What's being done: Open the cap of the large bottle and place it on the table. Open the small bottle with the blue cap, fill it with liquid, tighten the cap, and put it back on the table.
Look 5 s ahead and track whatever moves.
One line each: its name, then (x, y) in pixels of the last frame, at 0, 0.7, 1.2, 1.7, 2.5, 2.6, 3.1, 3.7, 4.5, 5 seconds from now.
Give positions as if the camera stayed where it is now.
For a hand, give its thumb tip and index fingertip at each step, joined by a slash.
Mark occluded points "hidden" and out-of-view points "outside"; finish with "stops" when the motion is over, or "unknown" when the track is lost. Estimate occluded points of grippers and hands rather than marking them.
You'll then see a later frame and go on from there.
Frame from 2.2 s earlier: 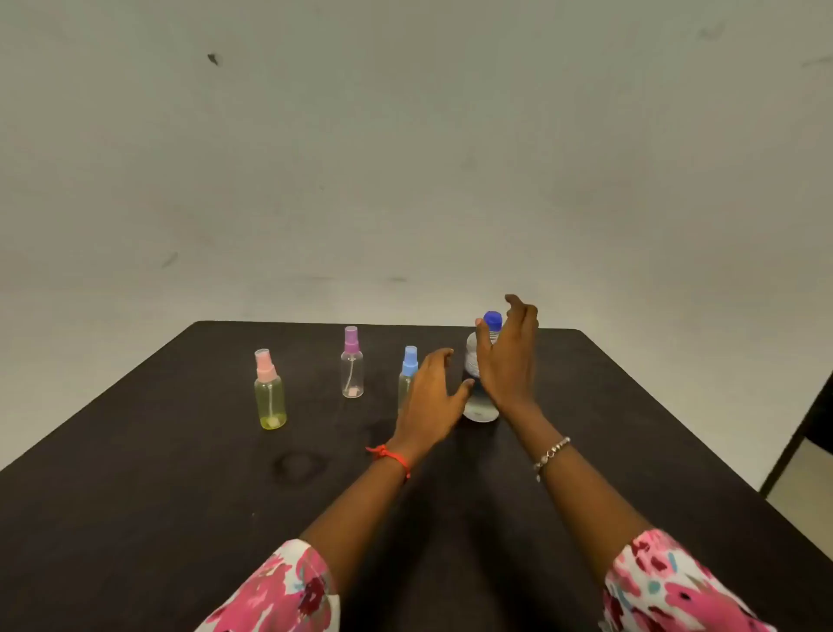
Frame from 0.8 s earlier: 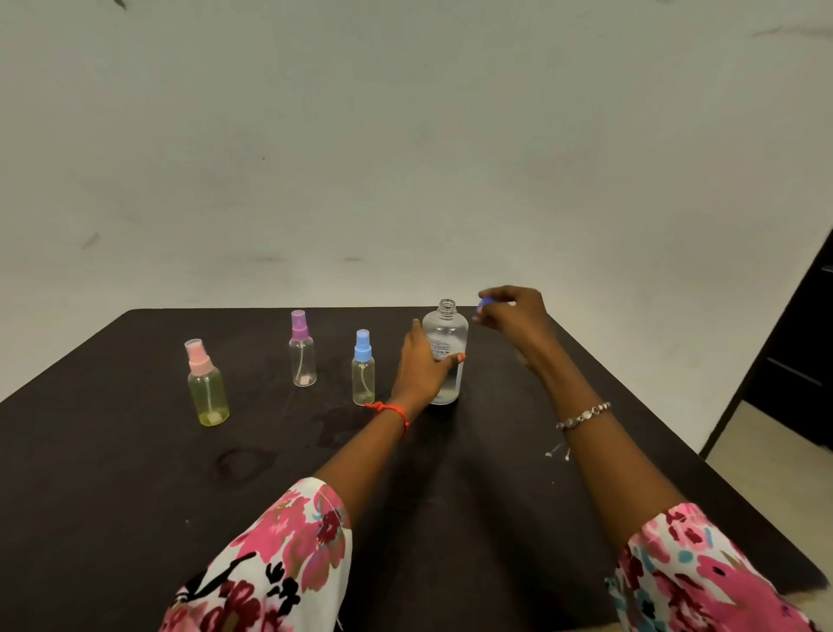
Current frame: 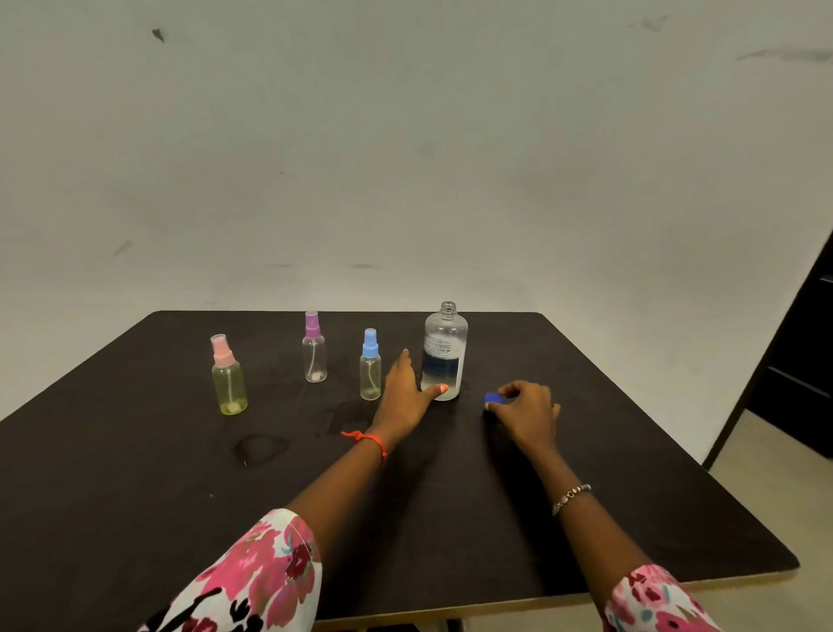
large clear plastic bottle: (444, 353) (444, 353) (444, 353) (444, 353) (444, 353) (444, 353) (444, 353) (444, 353) (444, 353) (420, 321)
small yellowish clear bottle: (370, 377) (370, 377) (364, 381) (351, 381) (347, 390) (336, 387) (335, 377) (343, 372) (345, 374) (347, 367)
light blue spray top: (371, 343) (370, 344) (363, 344) (355, 340) (383, 324) (396, 317) (384, 401) (374, 415) stops
left hand: (445, 387)/(403, 349) (379, 374)/(351, 351) (369, 369)/(371, 357) (360, 366)/(357, 353) (356, 386)/(360, 374) (347, 381)/(347, 371) (346, 370)/(336, 357) (355, 363)/(341, 351) (356, 364)/(344, 353) (360, 359)/(346, 344)
right hand: (490, 401)/(498, 395) (360, 339)/(378, 336) (363, 356)/(361, 352) (347, 349)/(356, 334) (383, 332)/(366, 327) (389, 324)/(380, 313) (377, 409)/(385, 386) (409, 340)/(426, 334) (420, 351)/(454, 335) (402, 347)/(422, 294)

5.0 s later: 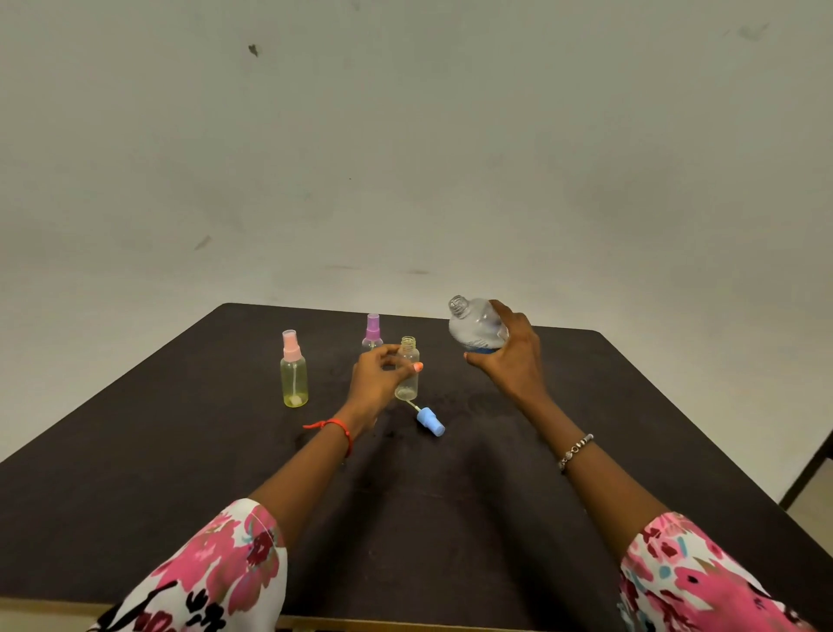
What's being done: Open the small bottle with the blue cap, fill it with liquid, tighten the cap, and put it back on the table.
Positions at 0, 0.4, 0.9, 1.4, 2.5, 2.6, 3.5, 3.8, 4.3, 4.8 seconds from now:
right hand: (463, 356)/(487, 305) (466, 361)/(471, 305) stops

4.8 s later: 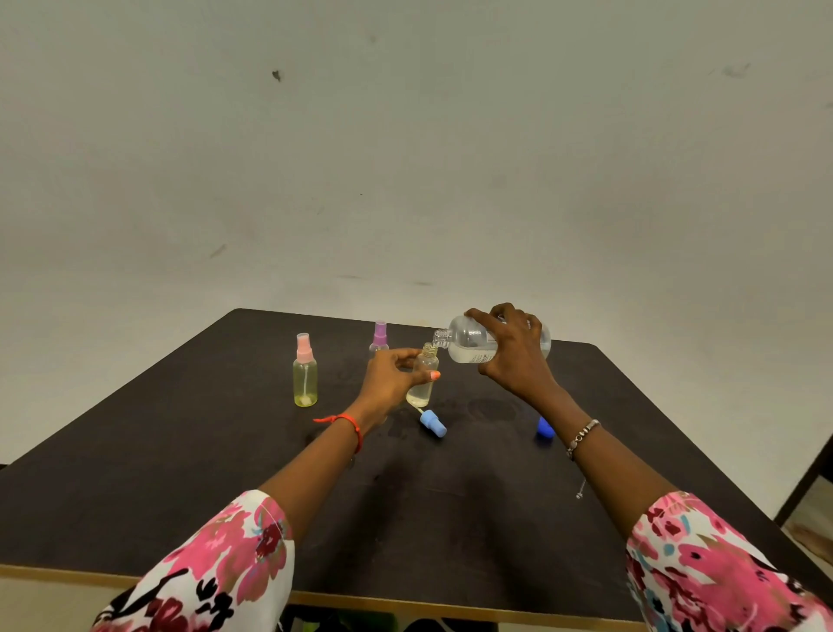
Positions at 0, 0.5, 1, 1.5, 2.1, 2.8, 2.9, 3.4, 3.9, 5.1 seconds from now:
large clear plastic bottle: (487, 339) (488, 338) (486, 338) (486, 337) (488, 338) (486, 339) (486, 339) (488, 338) (482, 338) (494, 374)
left hand: (438, 375)/(426, 354) (439, 377)/(429, 356) (439, 377)/(426, 356) (439, 376)/(427, 355) (440, 376)/(429, 355) (437, 376)/(428, 357) (437, 376)/(427, 357) (438, 376)/(426, 356) (439, 378)/(429, 359) (423, 380)/(408, 361)
right hand: (477, 363)/(471, 313) (476, 362)/(472, 314) (475, 362)/(470, 313) (474, 363)/(469, 313) (475, 362)/(472, 313) (475, 363)/(470, 313) (475, 363)/(470, 313) (475, 362)/(471, 312) (461, 353)/(480, 312) (423, 417)/(440, 427)

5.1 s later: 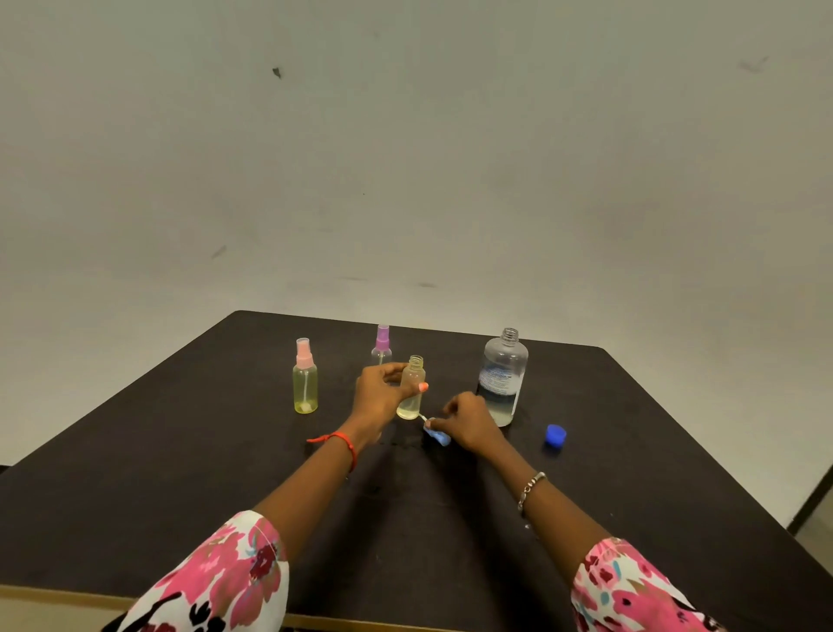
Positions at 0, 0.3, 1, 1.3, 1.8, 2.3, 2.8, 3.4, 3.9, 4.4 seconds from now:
small yellowish clear bottle: (411, 390) (411, 389) (425, 387) (430, 390) (433, 390) (431, 389) (430, 387) stops
light blue spray top: (439, 434) (460, 386) (491, 295) (477, 299) (441, 341) (440, 346) (438, 343) stops
left hand: (427, 388)/(411, 367) (425, 385)/(409, 365) (439, 382)/(423, 360) (444, 386)/(428, 361) (451, 385)/(434, 361) (448, 381)/(433, 360) (445, 379)/(429, 357) stops
right hand: (427, 425)/(444, 436) (449, 391)/(453, 386) (486, 306)/(481, 308) (473, 308)/(469, 312) (446, 347)/(448, 356) (427, 340)/(444, 345) (429, 342)/(436, 340) (424, 343)/(442, 346) (418, 344)/(434, 345) (423, 345)/(426, 340)

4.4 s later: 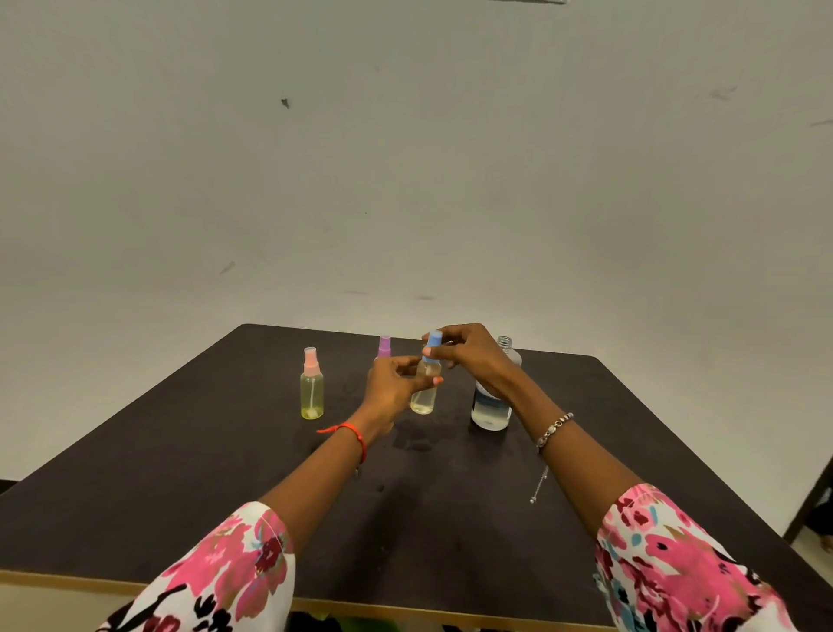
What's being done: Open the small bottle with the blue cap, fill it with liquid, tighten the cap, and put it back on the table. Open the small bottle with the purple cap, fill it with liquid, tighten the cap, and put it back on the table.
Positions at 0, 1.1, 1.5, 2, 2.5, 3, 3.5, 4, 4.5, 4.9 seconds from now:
small colourless clear bottle: hidden hidden (380, 366) (380, 366) (380, 366) (377, 374) (389, 374) (396, 381) (408, 401) (408, 392)
purple spray top: (384, 347) (384, 347) (384, 347) (384, 347) (384, 347) (383, 354) (387, 357) (399, 348) (415, 354) (423, 345)
left hand: (440, 378)/(426, 360) (439, 383)/(428, 367) (428, 397)/(405, 369) (387, 399)/(368, 376) (390, 395)/(364, 376) (393, 383)/(365, 361) (389, 370)/(388, 366) (407, 360)/(409, 350) (418, 372)/(420, 369) (430, 381)/(413, 364)
right hand: (422, 351)/(426, 346) (420, 359)/(433, 348) (419, 367)/(430, 358) (419, 369)/(429, 368) (402, 339)/(420, 316) (386, 338)/(385, 328) (384, 342)/(381, 333) (397, 341)/(391, 329) (410, 366)/(411, 338) (413, 358)/(421, 326)

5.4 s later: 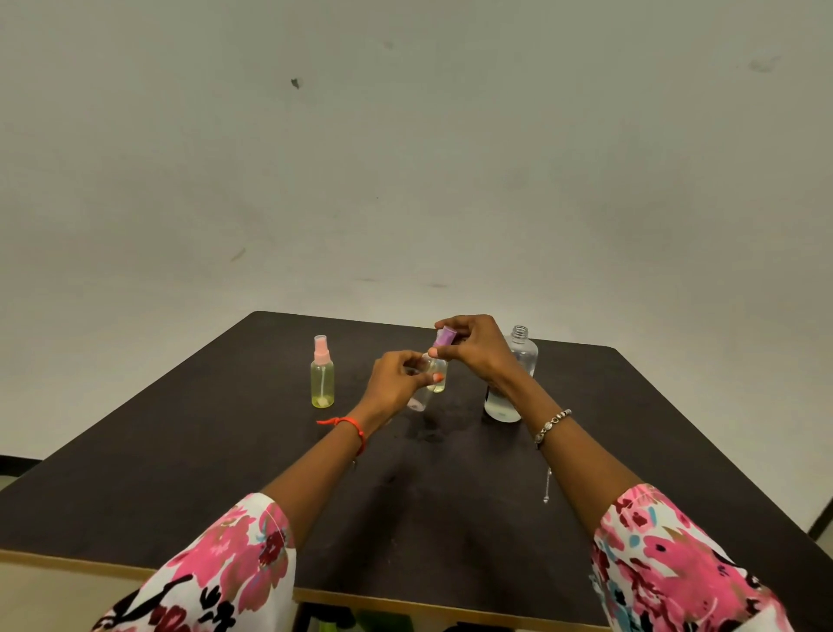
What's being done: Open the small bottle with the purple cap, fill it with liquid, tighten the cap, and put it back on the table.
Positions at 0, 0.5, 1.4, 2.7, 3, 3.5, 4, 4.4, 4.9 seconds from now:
large clear plastic bottle: (512, 374) (512, 374) (512, 374) (512, 374) (512, 374) (512, 374) (512, 374) (510, 375) (502, 334)
small colourless clear bottle: (422, 387) (420, 393) (422, 398) (392, 384) (401, 382) (401, 385) (417, 376) (431, 369) (433, 366)
purple spray top: (444, 340) (444, 350) (445, 358) (443, 412) (438, 424) stops
left hand: (440, 375)/(430, 360) (434, 383)/(429, 369) (434, 389)/(429, 375) (399, 373)/(394, 368) (407, 372)/(405, 366) (407, 374)/(402, 366) (423, 368)/(417, 357) (436, 365)/(429, 352) (442, 364)/(430, 347)
right hand: (429, 356)/(436, 329) (424, 353)/(438, 333) (428, 362)/(440, 369) (434, 418)/(431, 408) (424, 434)/(422, 416) (423, 426)/(427, 406) (491, 355)/(546, 336) (490, 359)/(521, 344) (473, 349)/(494, 303)

